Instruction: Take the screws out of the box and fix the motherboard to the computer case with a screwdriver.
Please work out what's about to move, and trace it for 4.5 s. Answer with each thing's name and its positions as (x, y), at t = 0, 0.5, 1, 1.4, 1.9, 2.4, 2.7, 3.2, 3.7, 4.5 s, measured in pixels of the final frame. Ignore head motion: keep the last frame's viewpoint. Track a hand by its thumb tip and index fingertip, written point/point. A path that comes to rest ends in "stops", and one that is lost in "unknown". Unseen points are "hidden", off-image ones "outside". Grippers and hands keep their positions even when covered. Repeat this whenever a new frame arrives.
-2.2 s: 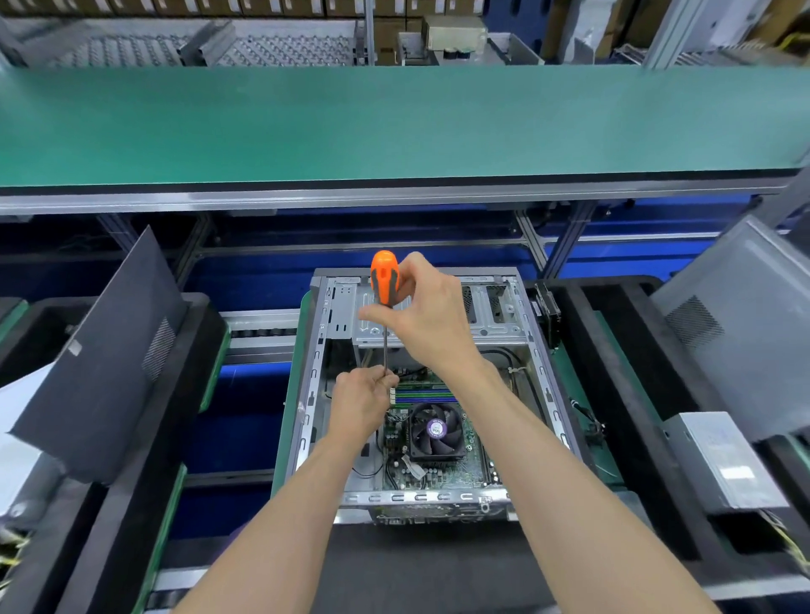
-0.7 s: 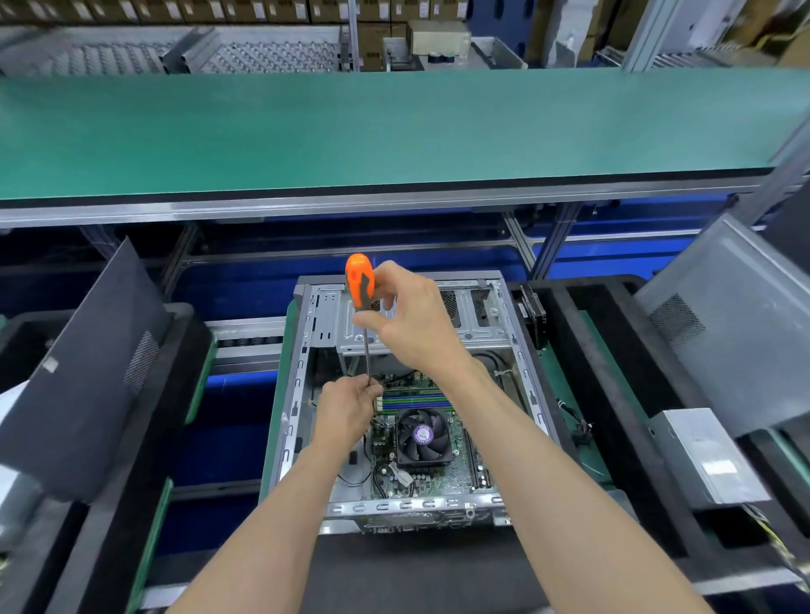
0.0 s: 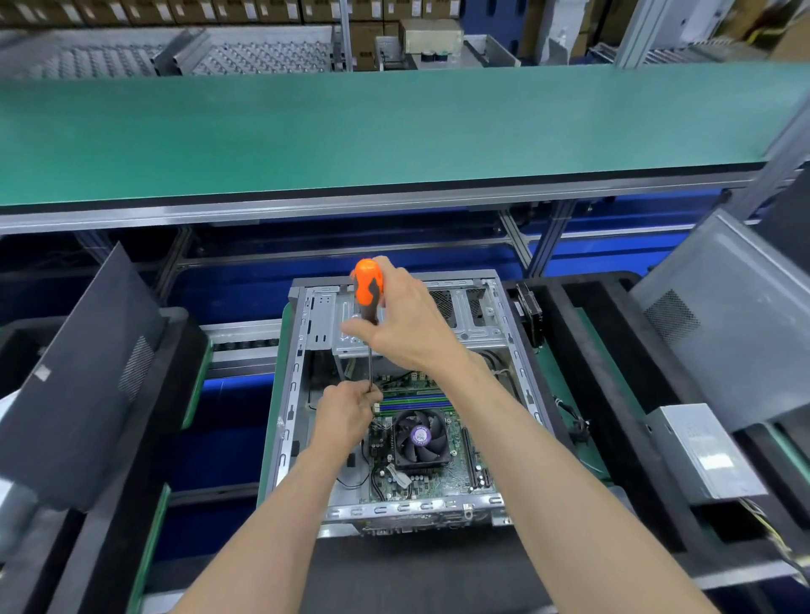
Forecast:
left hand: (366, 388)/(374, 397) (365, 391)/(374, 399) (362, 393)/(371, 398) (364, 397)/(371, 406) (361, 396)/(371, 401) (355, 401)/(371, 402) (356, 401)/(371, 404) (365, 402)/(374, 405) (345, 417)/(359, 419) (342, 399)/(353, 397)
right hand: (347, 322)/(362, 290) (333, 319)/(367, 300) (347, 319)/(369, 298) (330, 327)/(358, 300) (353, 318)/(359, 298) (350, 317)/(361, 303) (343, 320)/(374, 302) (344, 314)/(376, 300) (351, 306)/(379, 299) (340, 309)/(378, 298)

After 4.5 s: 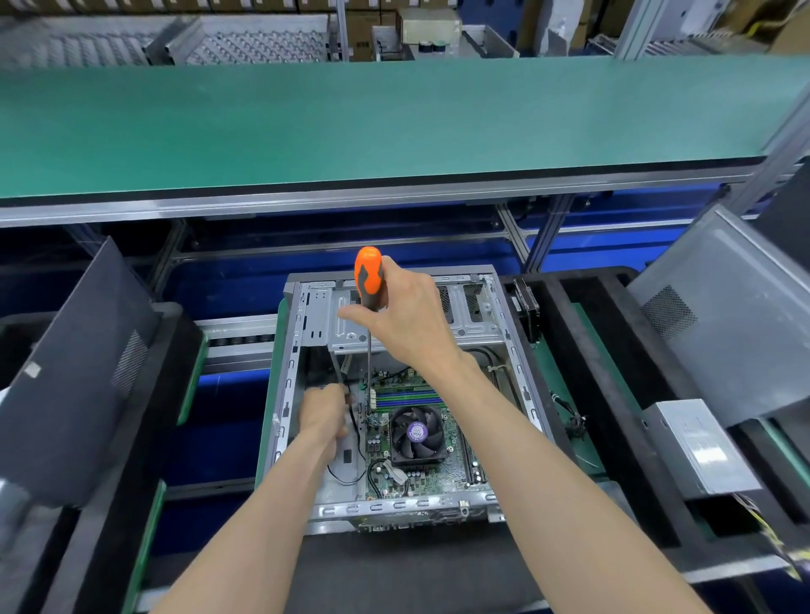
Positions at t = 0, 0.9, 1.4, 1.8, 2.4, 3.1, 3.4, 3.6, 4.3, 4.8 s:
orange and gray screwdriver: (370, 310) (375, 320) (415, 240) (428, 216) (421, 239) (429, 237) (436, 230) (438, 230) (447, 226) (488, 235)
left hand: (338, 395)/(349, 394) (378, 387)/(377, 375) (348, 369)/(368, 368) (369, 397)/(378, 366) (367, 404)/(385, 364) (372, 401)/(390, 364) (370, 392)/(391, 371) (377, 373)/(385, 378) (372, 369)/(382, 365) (392, 357)/(399, 351)
right hand: (336, 306)/(374, 294) (359, 321)/(374, 328) (397, 269)/(393, 302) (404, 248)/(394, 280) (399, 268)/(390, 299) (406, 266)/(397, 297) (412, 258)/(402, 290) (416, 257)/(407, 290) (420, 254)/(409, 285) (455, 260)/(442, 286)

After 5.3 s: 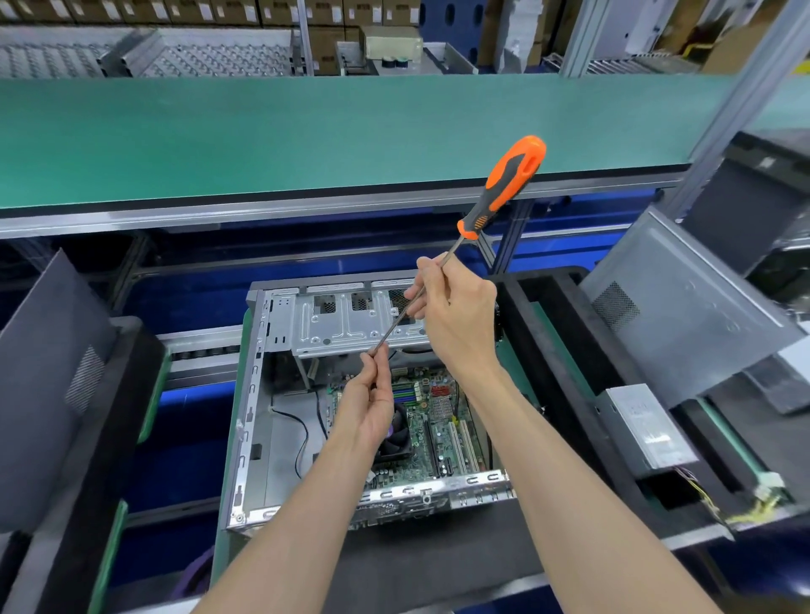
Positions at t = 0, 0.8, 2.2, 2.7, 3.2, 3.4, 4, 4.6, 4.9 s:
orange and gray screwdriver: (464, 235) (465, 236) (443, 315) (437, 317) (433, 310) (430, 309) (442, 313) (440, 314) (437, 309)
left hand: (373, 353)/(384, 345) (352, 367)/(365, 373) (394, 368)/(398, 368) (427, 370)/(426, 380) (433, 369)/(427, 380) (431, 368)/(427, 376) (434, 375)/(433, 382) (432, 377)/(433, 385) (427, 377)/(431, 379)
right hand: (431, 260)/(420, 282) (440, 259)/(432, 283) (431, 328)/(433, 343) (419, 326)/(436, 351) (414, 302)/(442, 289) (421, 306)/(429, 288) (425, 310)/(445, 296) (416, 310)/(449, 299) (426, 303)/(447, 288)

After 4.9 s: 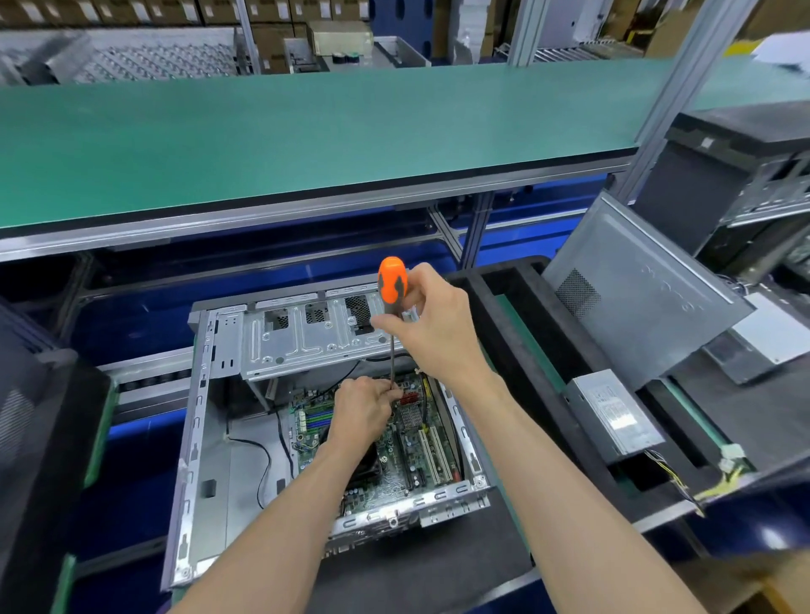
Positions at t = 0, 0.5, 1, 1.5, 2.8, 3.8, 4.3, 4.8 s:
orange and gray screwdriver: (392, 317) (392, 318) (395, 314) (396, 315) (394, 315) (407, 328) (418, 256) (414, 259)
left hand: (391, 387)/(395, 388) (394, 388)/(394, 391) (395, 389)/(393, 392) (396, 389)/(391, 393) (394, 390)/(391, 395) (358, 374)/(366, 392) (330, 392)/(347, 368) (340, 410)/(355, 371)
right hand: (374, 315)/(395, 297) (377, 318)/(389, 299) (388, 311)/(397, 298) (377, 312)/(394, 293) (389, 312)/(392, 302) (393, 333)/(402, 346) (391, 292)/(383, 326) (380, 295)/(369, 326)

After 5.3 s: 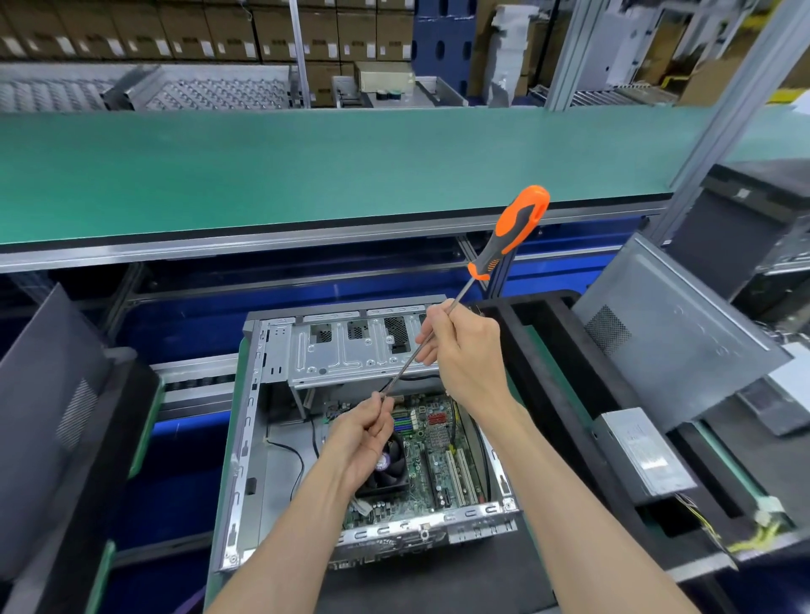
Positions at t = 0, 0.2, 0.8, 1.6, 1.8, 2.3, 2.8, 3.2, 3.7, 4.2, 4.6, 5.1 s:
orange and gray screwdriver: (476, 276) (476, 277) (479, 271) (493, 303) (494, 307) (481, 326) (475, 338) (474, 339) (471, 341) (471, 336) (465, 329) (475, 331)
left hand: (382, 401)/(386, 399) (381, 401)/(383, 393) (376, 396)/(379, 388) (443, 423)/(441, 425) (454, 430)/(447, 431) (402, 409)/(406, 410) (409, 413)/(408, 415) (410, 414)/(409, 415) (424, 403)/(431, 396) (493, 320)/(475, 331) (489, 327)/(485, 323) (482, 326)/(468, 339)
right hand: (439, 305)/(426, 334) (438, 304)/(426, 331) (437, 302)/(425, 327) (473, 326)/(477, 357) (474, 331)/(481, 360) (466, 343)/(472, 366) (461, 352)/(466, 373) (461, 352)/(466, 375) (455, 356)/(469, 380) (464, 363)/(472, 381) (461, 357)/(463, 366) (489, 355)/(480, 345)

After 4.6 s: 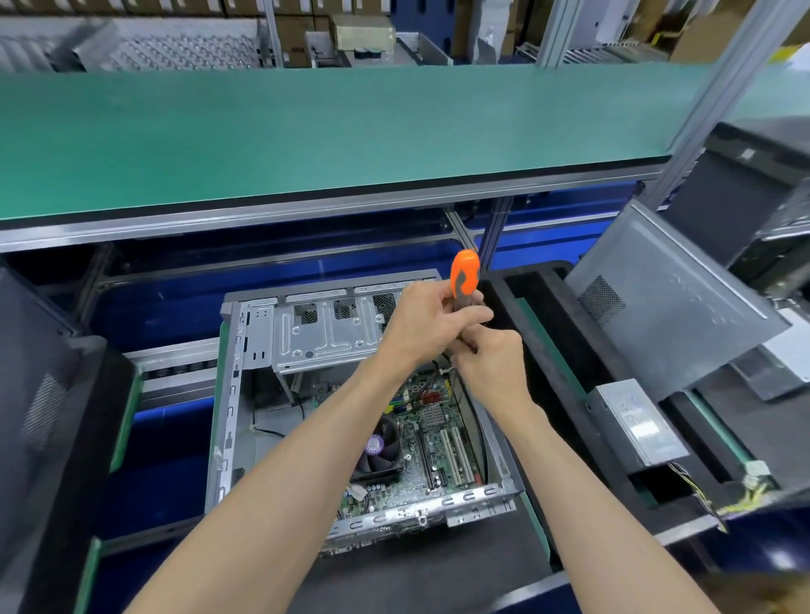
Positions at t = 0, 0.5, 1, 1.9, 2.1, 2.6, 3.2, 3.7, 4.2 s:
orange and gray screwdriver: (461, 309) (472, 310) (458, 311) (448, 326) (452, 332) (452, 341) (455, 338) (465, 345) (481, 345)
left hand: (487, 306)/(482, 302) (479, 305)/(464, 320) (450, 345)/(442, 360) (436, 370)/(440, 383) (436, 376)/(443, 392) (442, 380)/(453, 383) (448, 382)/(448, 380) (437, 416)/(442, 400) (440, 421)/(450, 399)
right hand: (456, 337)/(459, 347) (488, 336)/(477, 326) (442, 292)/(461, 267) (426, 304)/(427, 280) (428, 293)/(445, 285) (438, 311)/(436, 291) (445, 317)/(442, 288) (444, 299)/(449, 287) (458, 313)/(456, 291)

